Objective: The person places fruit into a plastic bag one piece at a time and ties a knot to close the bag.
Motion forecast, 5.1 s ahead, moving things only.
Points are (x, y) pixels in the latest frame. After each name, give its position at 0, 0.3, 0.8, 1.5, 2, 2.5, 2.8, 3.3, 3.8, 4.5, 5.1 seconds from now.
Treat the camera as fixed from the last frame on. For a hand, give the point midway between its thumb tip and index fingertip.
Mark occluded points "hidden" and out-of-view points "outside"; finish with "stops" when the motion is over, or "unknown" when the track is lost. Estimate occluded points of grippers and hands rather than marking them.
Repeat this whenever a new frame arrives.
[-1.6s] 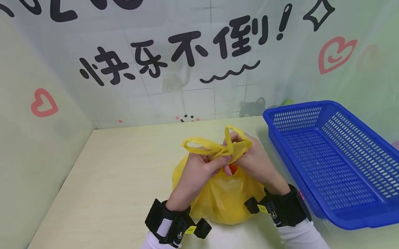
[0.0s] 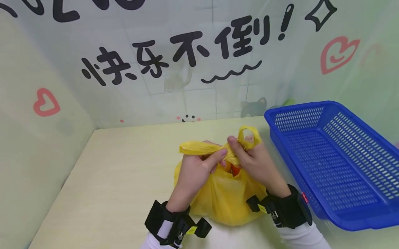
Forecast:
yellow plastic bag of fruit: (223, 188) (224, 189) (224, 190) (226, 194) (227, 194) (226, 195) (223, 195) (226, 197) (225, 197) (221, 186) (223, 185)
left hand: (223, 149) (222, 149) (220, 152) (220, 154) (220, 152) (224, 158) (222, 160) (225, 167) (223, 160) (208, 144) (216, 151)
right hand: (228, 146) (218, 151) (225, 143) (226, 145) (227, 144) (226, 147) (224, 149) (221, 171) (222, 161) (224, 149) (232, 143)

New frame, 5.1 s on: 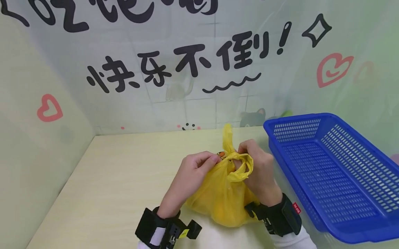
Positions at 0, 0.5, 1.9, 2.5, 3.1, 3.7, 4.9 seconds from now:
left hand: (216, 158) (227, 162) (221, 156) (205, 150) (192, 149) (188, 151) (182, 153)
right hand: (232, 150) (228, 156) (233, 167) (241, 176) (249, 174) (257, 180) (266, 198)

